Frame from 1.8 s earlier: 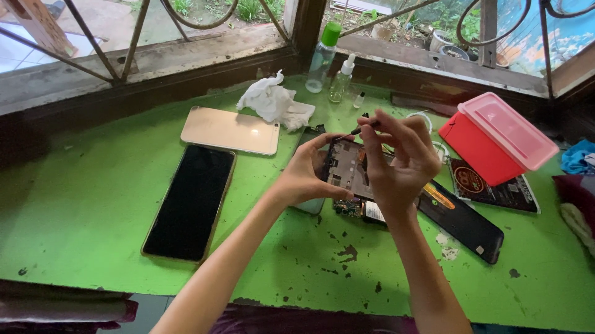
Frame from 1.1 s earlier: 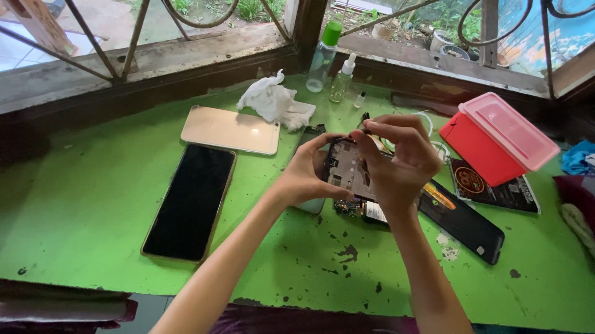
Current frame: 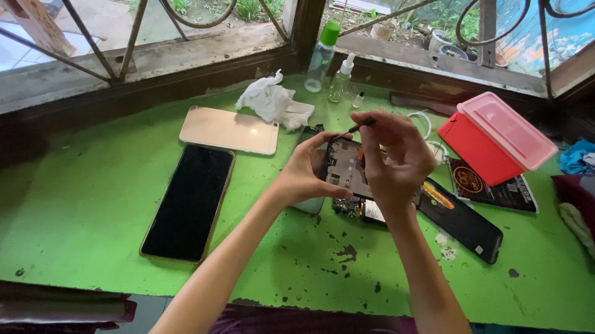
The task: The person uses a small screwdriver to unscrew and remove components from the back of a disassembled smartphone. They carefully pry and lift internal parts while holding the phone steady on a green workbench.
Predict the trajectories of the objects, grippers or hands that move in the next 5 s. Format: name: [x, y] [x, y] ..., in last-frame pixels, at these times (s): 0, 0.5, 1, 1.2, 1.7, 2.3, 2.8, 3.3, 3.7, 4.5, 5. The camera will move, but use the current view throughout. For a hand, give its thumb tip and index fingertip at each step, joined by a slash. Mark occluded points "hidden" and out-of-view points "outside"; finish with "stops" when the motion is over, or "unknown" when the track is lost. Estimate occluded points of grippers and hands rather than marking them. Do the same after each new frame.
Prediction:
right hand: [359, 128]/[370, 111] [355, 127]/[372, 113] [359, 126]/[371, 108] [343, 134]/[372, 113] [359, 126]/[374, 107] [351, 127]/[361, 119] [356, 138]/[354, 137] [360, 134]/[361, 132] [360, 128]/[359, 139] [354, 134]/[358, 141] [353, 131]/[332, 115]

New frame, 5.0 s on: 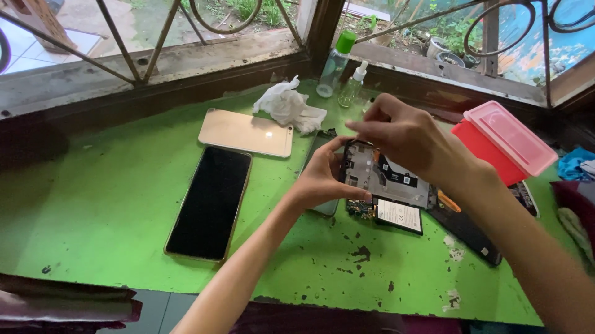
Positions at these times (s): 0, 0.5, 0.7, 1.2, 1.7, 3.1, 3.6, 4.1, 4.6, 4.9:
right hand: [369, 137]/[350, 122] [352, 145]/[345, 122] [354, 137]/[346, 129] [365, 138]/[380, 100] [364, 127]/[376, 118] [369, 123]/[386, 101] [369, 125]/[385, 116] [375, 120]/[377, 108] [372, 122]/[380, 109] [355, 136]/[380, 100]

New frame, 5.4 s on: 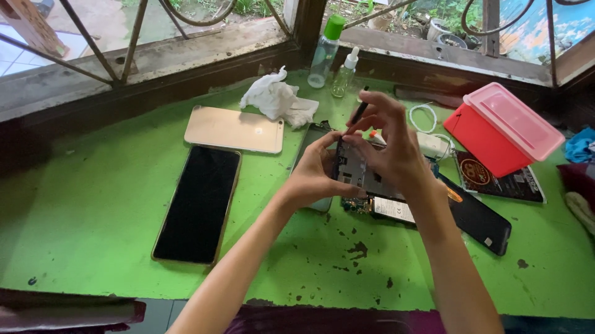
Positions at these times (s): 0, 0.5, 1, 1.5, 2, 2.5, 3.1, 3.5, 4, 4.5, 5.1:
disassembled smartphone frame: [384, 170] [384, 170] [384, 170] [384, 169] [384, 170] [382, 170] [379, 162] [381, 158] stops
small black screwdriver: [355, 118] [355, 120] [376, 104] [393, 98] [406, 100] [393, 106] [372, 129] [368, 153] [353, 168] stops
left hand: [360, 195]/[357, 142] [361, 194]/[358, 142] [360, 192]/[359, 139] [364, 192]/[362, 134] [360, 195]/[360, 136] [356, 199]/[361, 135] [354, 196]/[350, 130] [352, 193]/[347, 132] [355, 188]/[349, 131] [355, 184]/[349, 130] [355, 183]/[348, 130]
right hand: [347, 135]/[365, 90] [345, 138]/[356, 99] [351, 127]/[403, 68] [378, 116]/[418, 66] [397, 114]/[411, 78] [394, 109]/[396, 85] [365, 136]/[393, 129] [365, 162]/[390, 172] [347, 172]/[365, 187] [345, 171]/[361, 183] [345, 168]/[361, 183]

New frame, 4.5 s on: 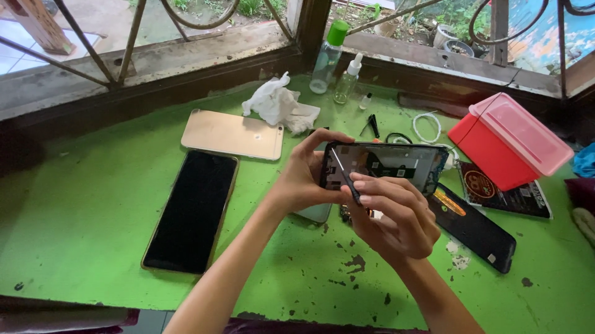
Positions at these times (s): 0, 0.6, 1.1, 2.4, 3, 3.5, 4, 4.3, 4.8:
disassembled smartphone frame: [382, 169] [380, 168] [376, 159] [386, 176] [385, 172] [387, 176] stops
small black screwdriver: [350, 181] [349, 180] [349, 178] [363, 173] [372, 164] [369, 168] [367, 169] [370, 168] [370, 161]
left hand: [354, 197]/[349, 141] [354, 195]/[349, 140] [353, 190]/[350, 134] [361, 208]/[364, 148] [358, 207]/[356, 143] [360, 209]/[359, 147] [358, 211]/[357, 148] [358, 211]/[358, 149] [361, 215]/[361, 149]
right hand: [343, 184]/[359, 198] [343, 182]/[359, 198] [345, 182]/[357, 194] [364, 177]/[363, 171] [367, 161]/[367, 167] [370, 169]/[382, 170] [359, 173]/[374, 172] [369, 171]/[376, 172] [364, 169]/[384, 166]

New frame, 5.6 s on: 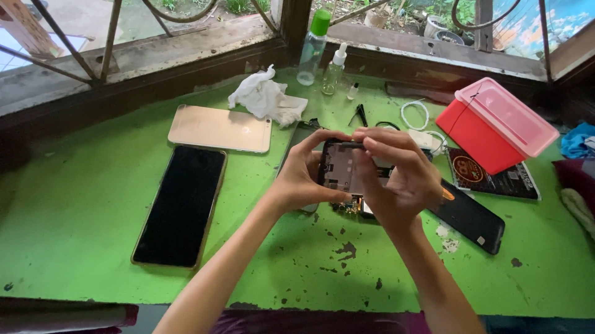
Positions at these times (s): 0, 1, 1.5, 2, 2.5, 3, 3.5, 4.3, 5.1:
disassembled smartphone frame: [374, 170] [375, 174] [377, 176] [376, 178] [377, 178] [377, 180] [377, 181] [373, 174] [370, 170]
small black screwdriver: [353, 145] [356, 144] [358, 143] [359, 140] [357, 136] [356, 133] [356, 131] [343, 119] [337, 111]
left hand: [348, 201]/[349, 137] [350, 205]/[349, 142] [352, 209]/[352, 143] [353, 207]/[353, 142] [353, 207]/[353, 146] [353, 209]/[354, 146] [355, 206]/[356, 148] [355, 198]/[352, 141] [350, 190]/[346, 133]
right hand: [354, 147]/[364, 142] [344, 147]/[363, 142] [343, 148]/[373, 133] [353, 140]/[372, 127] [346, 143]/[375, 126] [345, 141]/[380, 119] [360, 124]/[375, 120] [342, 103]/[354, 99] [332, 102]/[342, 83]

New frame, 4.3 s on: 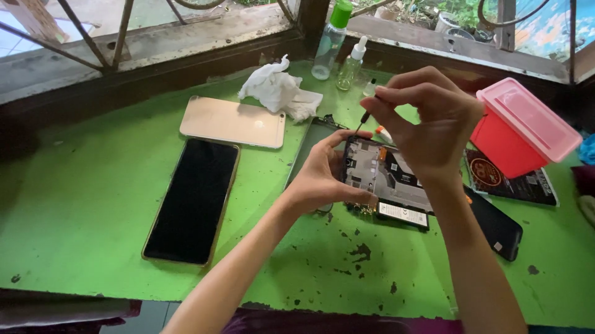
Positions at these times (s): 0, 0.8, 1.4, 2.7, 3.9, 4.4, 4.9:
disassembled smartphone frame: [394, 174] [391, 170] [391, 169] [390, 168] [389, 166] [387, 163] [384, 161]
small black screwdriver: [366, 116] [360, 107] [360, 106] [358, 106] [356, 108] [353, 105] [345, 98]
left hand: [375, 199]/[372, 139] [371, 191]/[366, 131] [368, 193]/[364, 132] [368, 191]/[362, 131] [368, 189]/[360, 130] [368, 190]/[357, 127] [367, 183]/[351, 126]
right hand: [365, 99]/[380, 96] [355, 98]/[368, 78] [367, 89]/[369, 73] [363, 91]/[362, 84] [356, 99]/[360, 86] [353, 102]/[359, 80] [334, 138]/[350, 74]

